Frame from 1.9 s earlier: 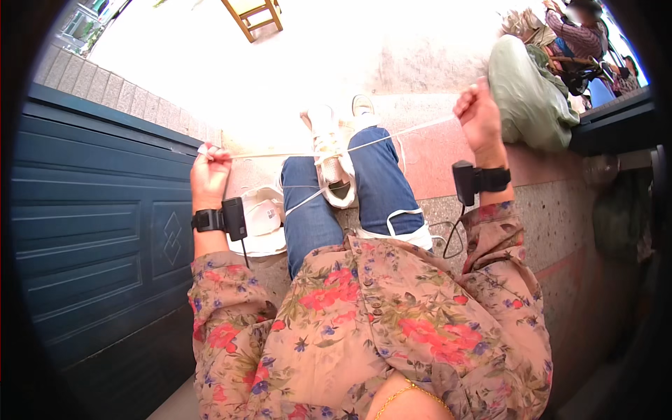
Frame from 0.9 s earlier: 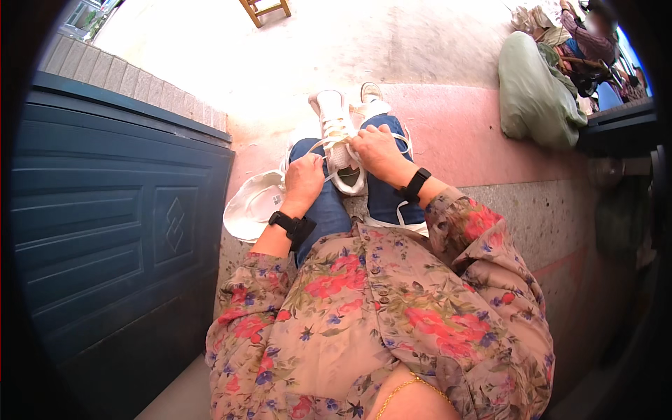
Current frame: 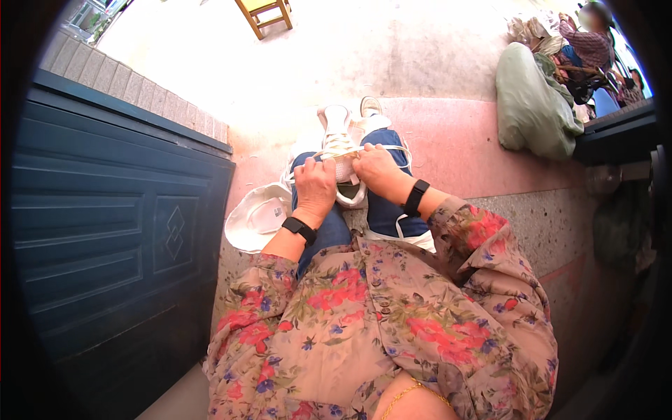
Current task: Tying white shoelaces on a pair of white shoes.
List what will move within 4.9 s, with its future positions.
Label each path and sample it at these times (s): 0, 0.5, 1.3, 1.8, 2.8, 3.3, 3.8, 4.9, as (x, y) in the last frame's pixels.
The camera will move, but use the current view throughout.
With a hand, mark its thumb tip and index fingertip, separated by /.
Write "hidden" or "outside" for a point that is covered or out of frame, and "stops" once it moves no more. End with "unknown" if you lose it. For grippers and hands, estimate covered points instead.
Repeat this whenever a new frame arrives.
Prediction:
white shoe: (341, 155) (340, 146) (334, 152) (317, 157) (317, 157) hidden hidden hidden
white shoe: (258, 216) (258, 216) (258, 216) (258, 216) (296, 131) (340, 145) (353, 146) (350, 156)
white shoelace: (339, 150) (339, 138) (337, 132) (327, 162) (327, 162) hidden hidden hidden
left hand: (330, 170)/(327, 168) (338, 165)/(337, 161) (346, 123)/(346, 127) (228, 219)/(217, 213) (255, 167)/(262, 163) (254, 165)/(251, 162) (341, 188)/(343, 169) (351, 210)/(361, 185)
right hand: (360, 169)/(357, 163) (362, 167)/(359, 165) (352, 121)/(353, 122) (423, 136)/(422, 132) (291, 158)/(298, 157) (360, 152)/(352, 146) (396, 133)/(381, 129) (382, 165)/(361, 160)

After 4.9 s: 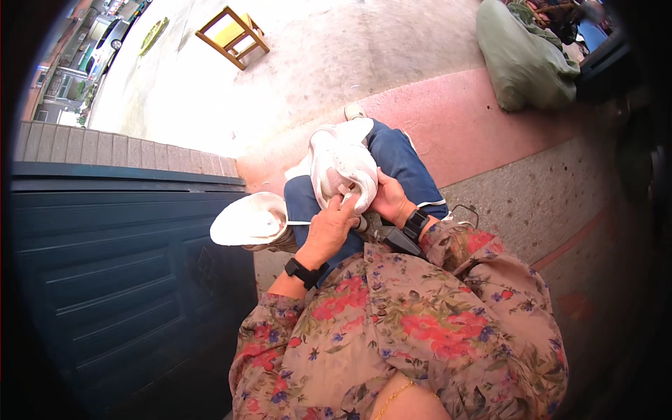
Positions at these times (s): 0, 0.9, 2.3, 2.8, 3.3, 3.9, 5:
white shoe: (342, 168) (343, 178) (337, 178) (339, 181) (348, 183) stops
white shoelace: hidden hidden (364, 192) (354, 167) (345, 158) (341, 164) (336, 163)
left hand: (355, 219)/(357, 195) (341, 198)/(330, 197) (358, 190)/(367, 201) (364, 184)/(363, 197) (340, 168)/(328, 164) (343, 165)/(333, 168) (325, 167)/(320, 167)
right hand: (377, 167)/(356, 168) (363, 192)/(368, 181) (366, 205)/(367, 197) (343, 142)/(339, 151) (352, 157)/(357, 160) (352, 160)/(354, 161) (346, 163)/(345, 155)

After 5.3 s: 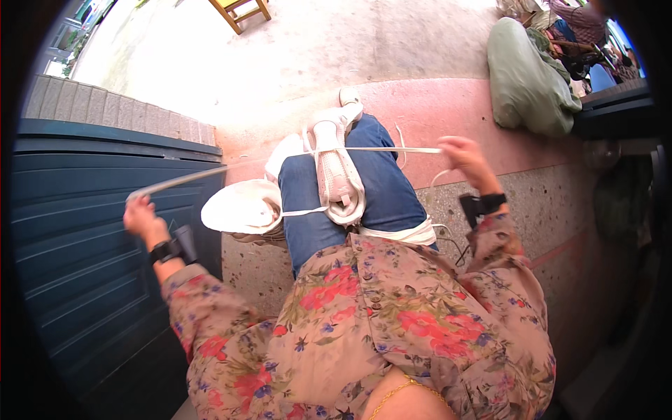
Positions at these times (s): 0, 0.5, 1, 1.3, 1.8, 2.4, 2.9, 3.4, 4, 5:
left hand: (132, 200)/(136, 195) (122, 209)/(123, 217) (337, 156)/(342, 158) (334, 151)/(339, 151) (332, 151)/(335, 152) (334, 152)/(335, 151) (328, 158)/(331, 161) (310, 157)/(309, 159) (331, 168)/(321, 163) (334, 160)/(334, 158)
right hand: (443, 146)/(438, 143) (602, 138)/(601, 127) (354, 160)/(352, 166) (353, 146)/(356, 144) (358, 135)/(355, 141) (349, 151)/(350, 148) (342, 149)/(348, 147) (347, 155)/(352, 154) (353, 156)/(351, 154) (348, 159)/(350, 157)

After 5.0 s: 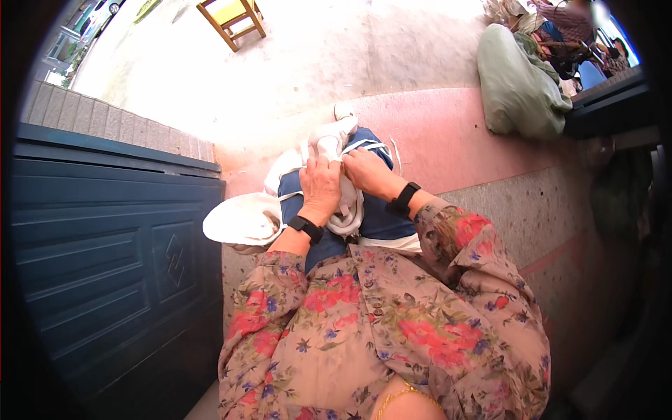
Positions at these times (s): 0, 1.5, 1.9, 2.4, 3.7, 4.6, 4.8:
white shoelace: (341, 155) (327, 163) (326, 163) (327, 163) (336, 166) (350, 153) (357, 161)
left hand: (335, 170)/(335, 169) (318, 178)/(324, 166) (316, 180)/(326, 165) (321, 176)/(326, 166) (338, 173)/(342, 176) (319, 151)/(319, 140) (322, 159)/(325, 145)
right hand: (348, 170)/(350, 168) (327, 173)/(333, 175) (331, 173)/(333, 173) (334, 169)/(338, 170) (338, 166)/(336, 174) outside/(245, 27) outside

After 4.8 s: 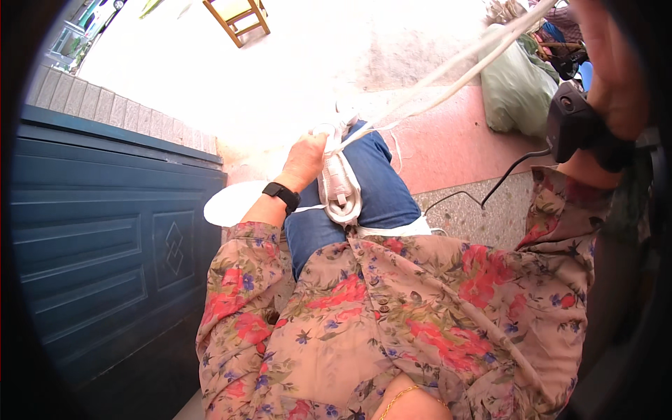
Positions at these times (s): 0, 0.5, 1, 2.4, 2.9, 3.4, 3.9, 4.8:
white shoelace: (352, 139) (344, 149) (343, 156) (338, 127) (331, 142) (328, 145) (325, 153) (331, 157)
left hand: (320, 148)/(324, 134) (300, 147)/(301, 143) (339, 145)/(333, 144) (325, 135)/(330, 132) (314, 159)/(316, 157) (141, 166)/(142, 176) (120, 170)/(125, 176) (312, 167)/(314, 169)

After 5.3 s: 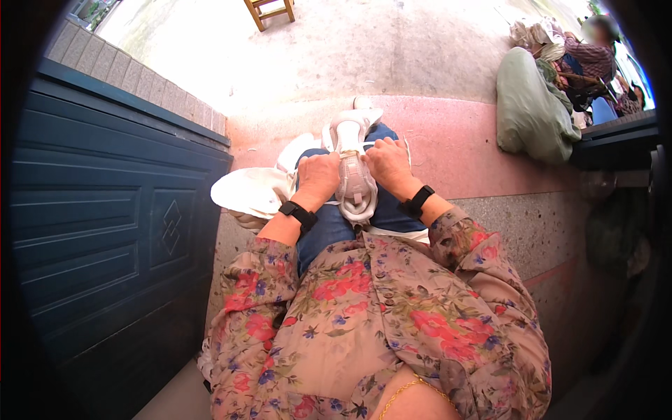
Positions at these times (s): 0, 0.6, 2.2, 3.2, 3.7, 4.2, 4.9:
white shoelace: (351, 153) (349, 153) (375, 153) (339, 156) (365, 158) (375, 139) (347, 158)
left hand: (334, 162)/(331, 167) (336, 171)/(330, 165) (363, 131)/(364, 134) (326, 151)/(326, 136) (330, 148)/(335, 141) (388, 167)/(394, 159) (190, 162)/(199, 167)

